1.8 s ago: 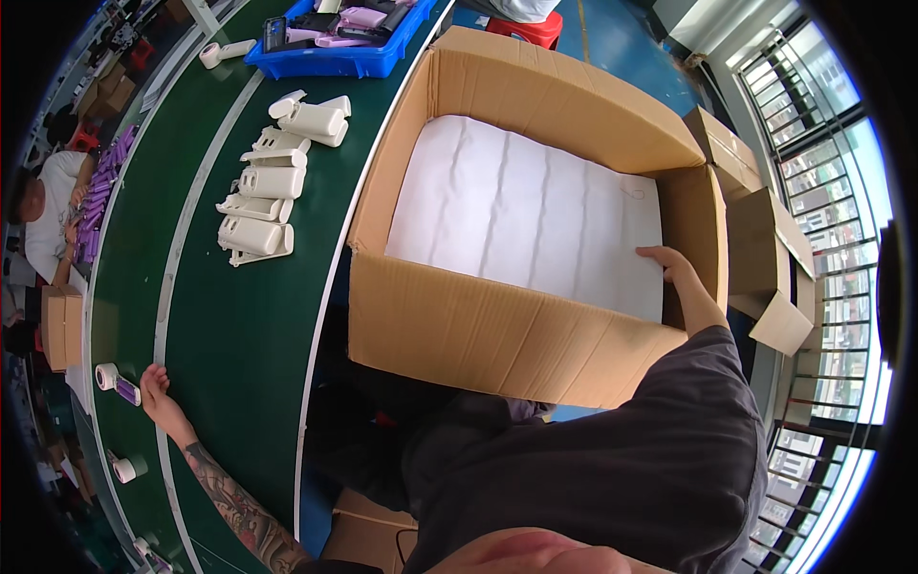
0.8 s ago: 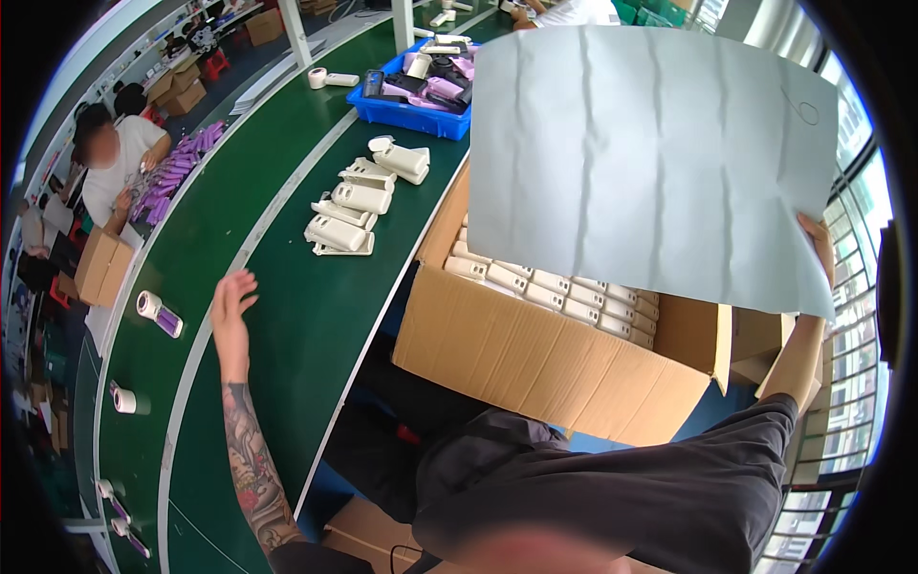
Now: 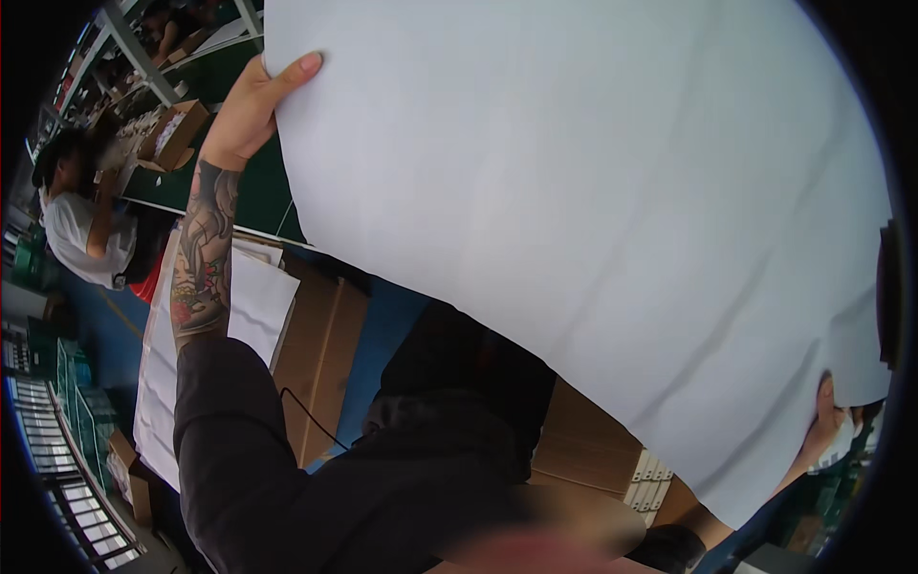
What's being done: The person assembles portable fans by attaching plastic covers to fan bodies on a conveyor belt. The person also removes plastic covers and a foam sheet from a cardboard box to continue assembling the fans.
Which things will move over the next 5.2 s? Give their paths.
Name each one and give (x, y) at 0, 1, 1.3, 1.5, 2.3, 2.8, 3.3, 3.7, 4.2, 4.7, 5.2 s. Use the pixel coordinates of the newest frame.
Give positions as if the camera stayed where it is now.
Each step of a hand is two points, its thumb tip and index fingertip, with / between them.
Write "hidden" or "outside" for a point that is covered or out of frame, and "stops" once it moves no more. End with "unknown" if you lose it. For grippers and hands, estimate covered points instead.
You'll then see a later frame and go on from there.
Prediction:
white foam sheet: (588, 215) (797, 237) (529, 240) (504, 122) stops
white handheld fan: (401, 52) (401, 52) (401, 52) (401, 52) (709, 74) (725, 84) (722, 88) (721, 88) (717, 92) (727, 103) (748, 85)
white plastic fan cover: hidden hidden hidden hidden (821, 248) (781, 117) (724, 105) (720, 105) (723, 109) (728, 118) (754, 95)
left hand: (314, 64)/(323, 59) (769, 368)/(753, 361) (296, 404)/(291, 384) (304, 212)/(305, 203) (711, 97)/(684, 71) (720, 89)/(717, 93) (705, 91)/(710, 98) (714, 108)/(715, 101) (720, 124)/(720, 108) (685, 91)/(678, 80) (652, 63)/(628, 41)
right hand: (826, 387)/(829, 372) (818, 208)/(809, 200) (756, 158)/(741, 144) (756, 155)/(745, 145) (818, 237)/(822, 235) (779, 136)/(774, 128) (710, 123)/(720, 108) (707, 122)/(719, 107) (708, 132)/(712, 119) (715, 123)/(711, 116) (764, 137)/(756, 125)

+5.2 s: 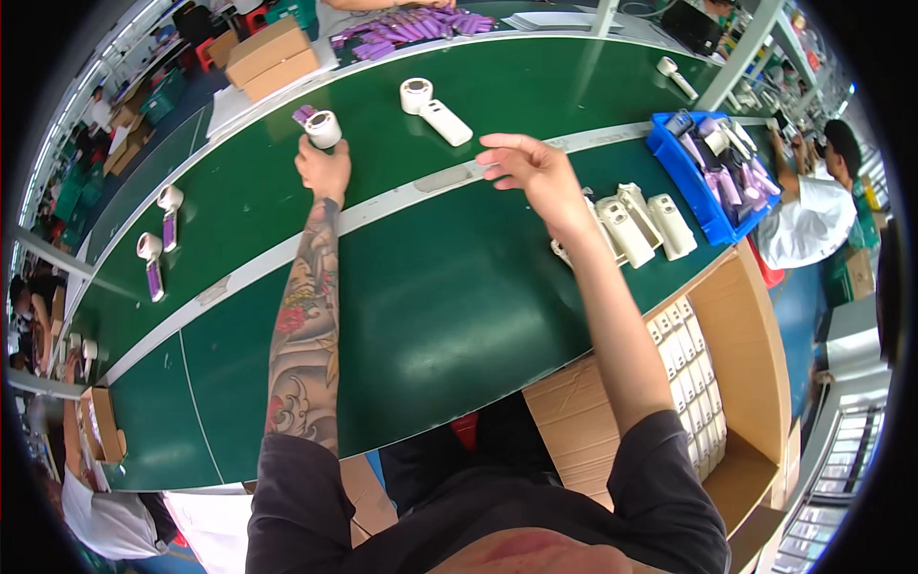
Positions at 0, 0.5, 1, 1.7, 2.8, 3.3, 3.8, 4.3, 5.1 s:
white handheld fan: (318, 126) (314, 120) (298, 150) (297, 226) (279, 239) (281, 231) (310, 207) (326, 172) (326, 172)
white plastic fan cover: hidden (628, 208) (641, 194) (300, 240) (290, 263) (292, 256) (310, 232) (329, 197) (329, 197)
left hand: (340, 142)/(302, 137) (338, 121)/(312, 122) (262, 133)/(276, 126) (260, 205)/(311, 184) (364, 246)/(358, 209) (350, 228)/(351, 209) (324, 220)/(338, 215) (319, 229)/(332, 223) (276, 234)/(271, 218)
right hand: (509, 156)/(489, 144) (639, 218)/(636, 199) (640, 190)/(634, 177) (361, 228)/(352, 198) (368, 250)/(363, 220) (355, 244)/(359, 226) (383, 207)/(379, 205) (545, 197)/(547, 189) (338, 248)/(337, 243)

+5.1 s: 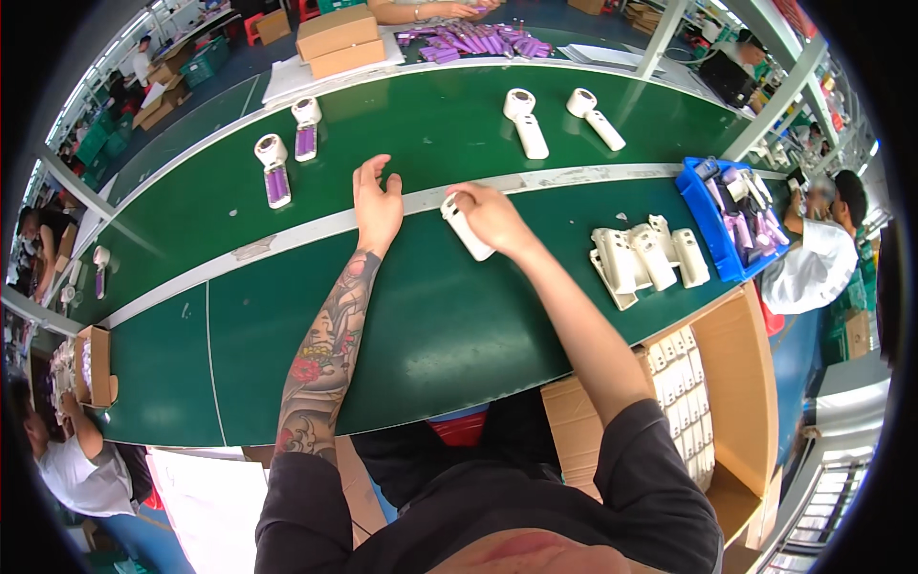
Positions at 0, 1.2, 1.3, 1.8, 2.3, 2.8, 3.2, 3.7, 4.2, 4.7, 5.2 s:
white handheld fan: (306, 128) (375, 121) (392, 146) (416, 155) (419, 159) (414, 163) (443, 163) (533, 103) stops
white handheld fan: (273, 169) (273, 169) (273, 169) (273, 169) (273, 169) (273, 169) (328, 144) (354, 140) (366, 146) (382, 144) (405, 158)
white plastic fan cover: (466, 228) (457, 175) (459, 174) (434, 181) (425, 187) (433, 183) (448, 185) (538, 118) stops
white plastic fan cover: hidden hidden hidden hidden hidden hidden hidden hidden (605, 265) (604, 257) (459, 187)
left hand: (393, 178)/(389, 163) (362, 130)/(376, 129) (373, 145)/(389, 144) (405, 172)/(423, 163) (426, 190)/(426, 167) (445, 209)/(433, 174) (362, 176)/(354, 162) (349, 176)/(347, 161) (349, 172)/(342, 170) (394, 172)/(399, 159) (391, 162)/(411, 161)
right hand: (465, 199)/(456, 197) (428, 197)/(428, 181) (431, 196)/(433, 178) (433, 204)/(438, 172) (428, 212)/(433, 174) (436, 220)/(437, 188) (444, 198)/(432, 195) (538, 192)/(530, 177) (608, 257)/(611, 234) (605, 238)/(607, 212) (460, 185)/(465, 169)

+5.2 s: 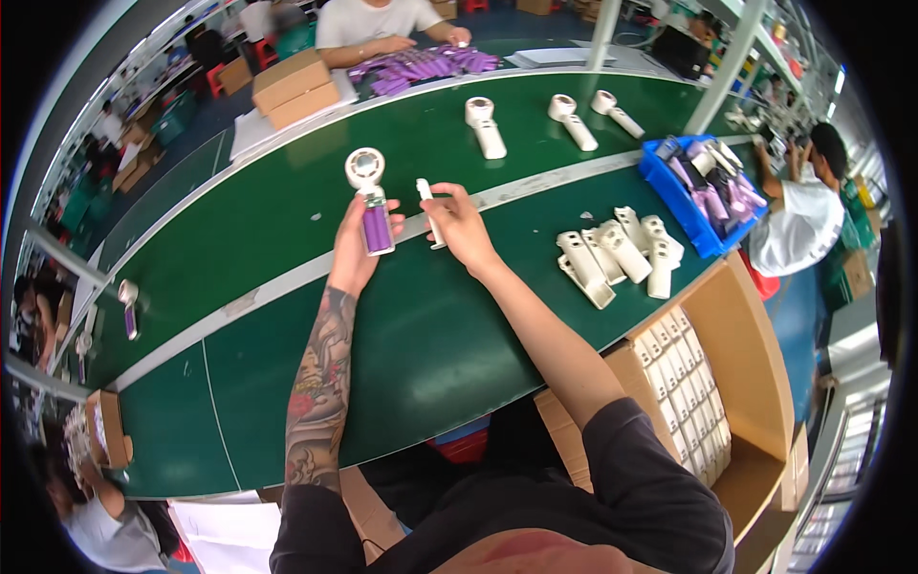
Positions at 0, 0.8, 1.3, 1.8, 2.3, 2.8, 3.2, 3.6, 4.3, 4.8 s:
white handheld fan: (372, 197) (364, 193) (377, 202) (371, 204) (384, 209) (395, 203) (386, 202) (385, 196) (385, 207) (390, 210)
white plastic fan cover: (429, 211) (383, 221) (392, 226) (393, 221) (407, 228) (407, 228) (406, 219) (406, 215) (404, 227) (407, 223)
left hand: (363, 199)/(382, 194) (394, 209)/(400, 190) (405, 222)/(401, 196) (419, 234)/(404, 204) (380, 207)/(401, 210) (428, 235)/(422, 211) (445, 244)/(432, 201) (446, 237)/(430, 193) (421, 233)/(422, 205) (385, 226)/(390, 210)
right hand: (430, 209)/(432, 193) (406, 235)/(407, 203) (407, 242)/(414, 202) (414, 247)/(413, 214) (431, 218)/(409, 223) (431, 211)/(414, 221) (431, 207)/(416, 220) (438, 201)/(418, 211) (425, 222)/(414, 216) (428, 218)/(415, 222)

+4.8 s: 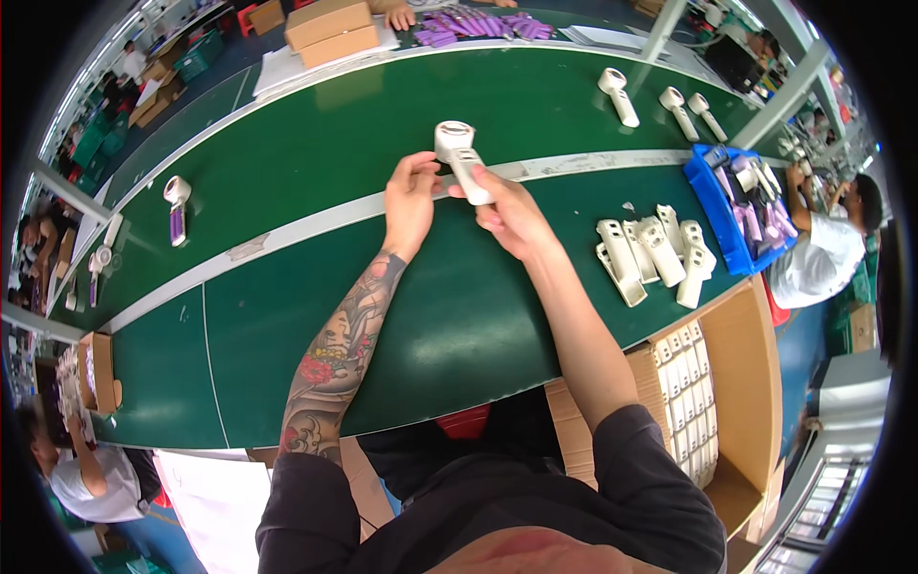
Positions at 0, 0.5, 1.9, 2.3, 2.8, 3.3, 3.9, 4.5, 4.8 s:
white handheld fan: (462, 158) (521, 92) stops
white handheld fan: (176, 210) (176, 210) (176, 210) (182, 208) (210, 182) (317, 147) (361, 185) (363, 168) (381, 174)
white plastic fan cover: (470, 177) (538, 107) stops
white plastic fan cover: hidden hidden (525, 203) (369, 247) (378, 229) (422, 176) (425, 183) (405, 193) (409, 202)
left hand: (427, 175)/(435, 159) (431, 179)/(443, 166) (411, 170)/(406, 143) (238, 206)/(210, 197) (223, 198)/(213, 202) (326, 146)/(348, 135) (382, 181)/(400, 169) (406, 189)/(410, 163) (414, 198)/(411, 169)
right hand: (479, 175)/(462, 177) (615, 185)/(599, 171) (546, 224)/(529, 189) (395, 245)/(380, 217) (387, 239)/(380, 210) (428, 194)/(420, 168) (431, 206)/(432, 171) (422, 214)/(416, 174) (413, 224)/(415, 178)

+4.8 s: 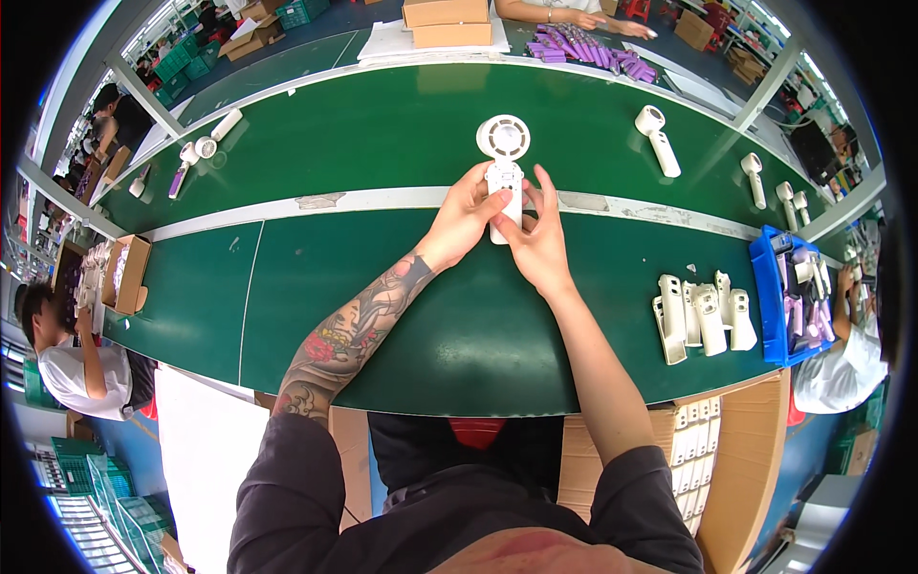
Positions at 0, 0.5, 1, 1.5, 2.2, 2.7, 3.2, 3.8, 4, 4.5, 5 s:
white handheld fan: (503, 164) (497, 166) (511, 160) (532, 161) (551, 170) (602, 139) stops
white plastic fan cover: (505, 198) (509, 194) (516, 187) (531, 191) (552, 193) (603, 157) stops
white plastic fan cover: (742, 320) (742, 320) (742, 320) (742, 320) (742, 320) (742, 320) (737, 307) (742, 296) (739, 282) (624, 282) (552, 221)
left hand: (506, 197)/(510, 169) (519, 219)/(515, 181) (525, 212)/(511, 171) (528, 223)/(522, 173) (462, 162)/(495, 163) (485, 183)/(499, 172) (498, 196)/(501, 174) (501, 196)/(505, 174) (500, 198)/(504, 174) (495, 197)/(500, 178) (478, 190)/(482, 173)
right hand: (499, 219)/(512, 178) (510, 227)/(509, 190) (512, 220)/(515, 188) (530, 205)/(519, 188) (560, 190)/(544, 186) (633, 210)/(636, 183) (733, 312)/(743, 286) (741, 295)/(748, 274) (736, 280)/(743, 255) (643, 272)/(640, 243) (562, 234)/(551, 208)

